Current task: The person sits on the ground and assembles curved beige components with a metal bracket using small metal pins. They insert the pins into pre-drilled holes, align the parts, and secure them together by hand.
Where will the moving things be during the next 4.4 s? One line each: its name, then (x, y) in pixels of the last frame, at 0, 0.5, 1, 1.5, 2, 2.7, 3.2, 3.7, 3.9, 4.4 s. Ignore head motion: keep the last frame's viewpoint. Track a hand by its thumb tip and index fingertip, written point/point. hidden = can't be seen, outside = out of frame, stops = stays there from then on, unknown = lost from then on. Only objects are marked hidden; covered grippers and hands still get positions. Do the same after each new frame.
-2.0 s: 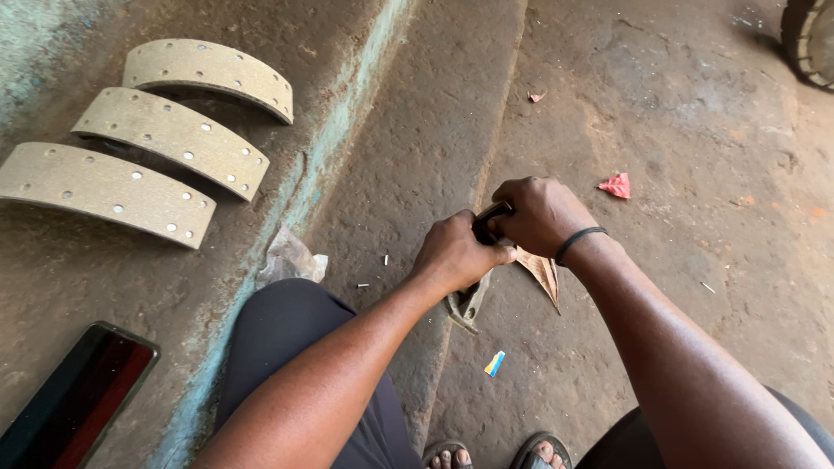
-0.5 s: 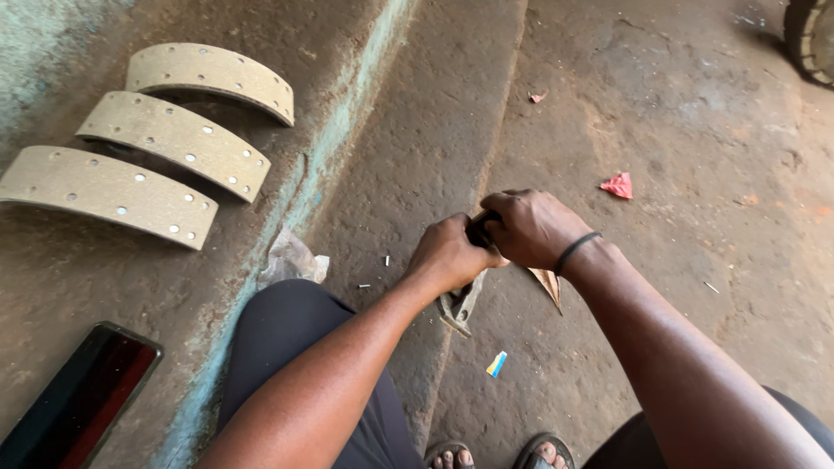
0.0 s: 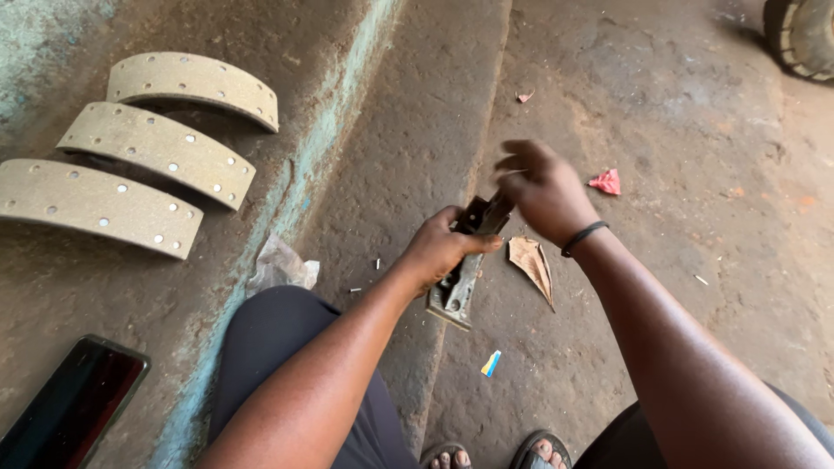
curved metal brake shoe bracket: (467, 261) (456, 231) (454, 230) (451, 229) (450, 234) (461, 242) (458, 249) (478, 251) (473, 245) (450, 221)
left hand: (500, 244)/(480, 222) (469, 197)/(463, 203) (437, 184)/(456, 197) (433, 183)/(441, 202) (441, 195)/(455, 202) (462, 209)/(472, 216) (457, 206)/(461, 201) (459, 208)/(467, 204) (452, 204)/(461, 201) (464, 209)/(454, 212)
right hand: (502, 175)/(504, 145) (471, 226)/(460, 234) (467, 227)/(453, 230) (452, 241)/(440, 240) (477, 202)/(470, 212) (502, 196)/(467, 197) (492, 197)/(470, 197) (495, 189)/(473, 187) (493, 194)/(476, 197) (469, 220)/(462, 204)

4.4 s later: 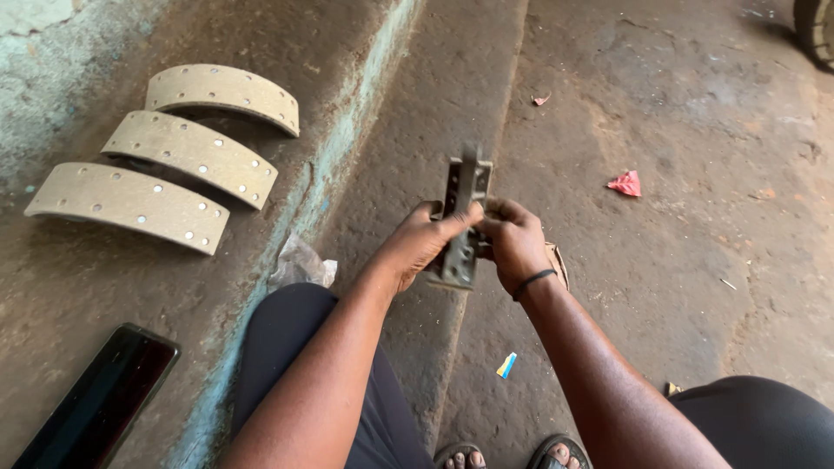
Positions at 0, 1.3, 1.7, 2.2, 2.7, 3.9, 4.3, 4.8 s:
curved metal brake shoe bracket: (463, 219) (399, 184) (377, 176) (410, 171) (366, 164) stops
clear plastic bag of pins: (304, 263) (304, 263) (304, 263) (322, 254) (408, 254) stops
left hand: (475, 207)/(466, 210) (407, 153)/(411, 157) (387, 142)/(386, 144) (423, 140)/(418, 139) (365, 125)/(364, 116) (364, 128)/(363, 127) stops
right hand: (482, 218)/(475, 203) (460, 216)/(456, 218) (394, 266)/(401, 255) (340, 262)/(346, 246) (425, 234)/(431, 236) (433, 253)/(438, 243) stops

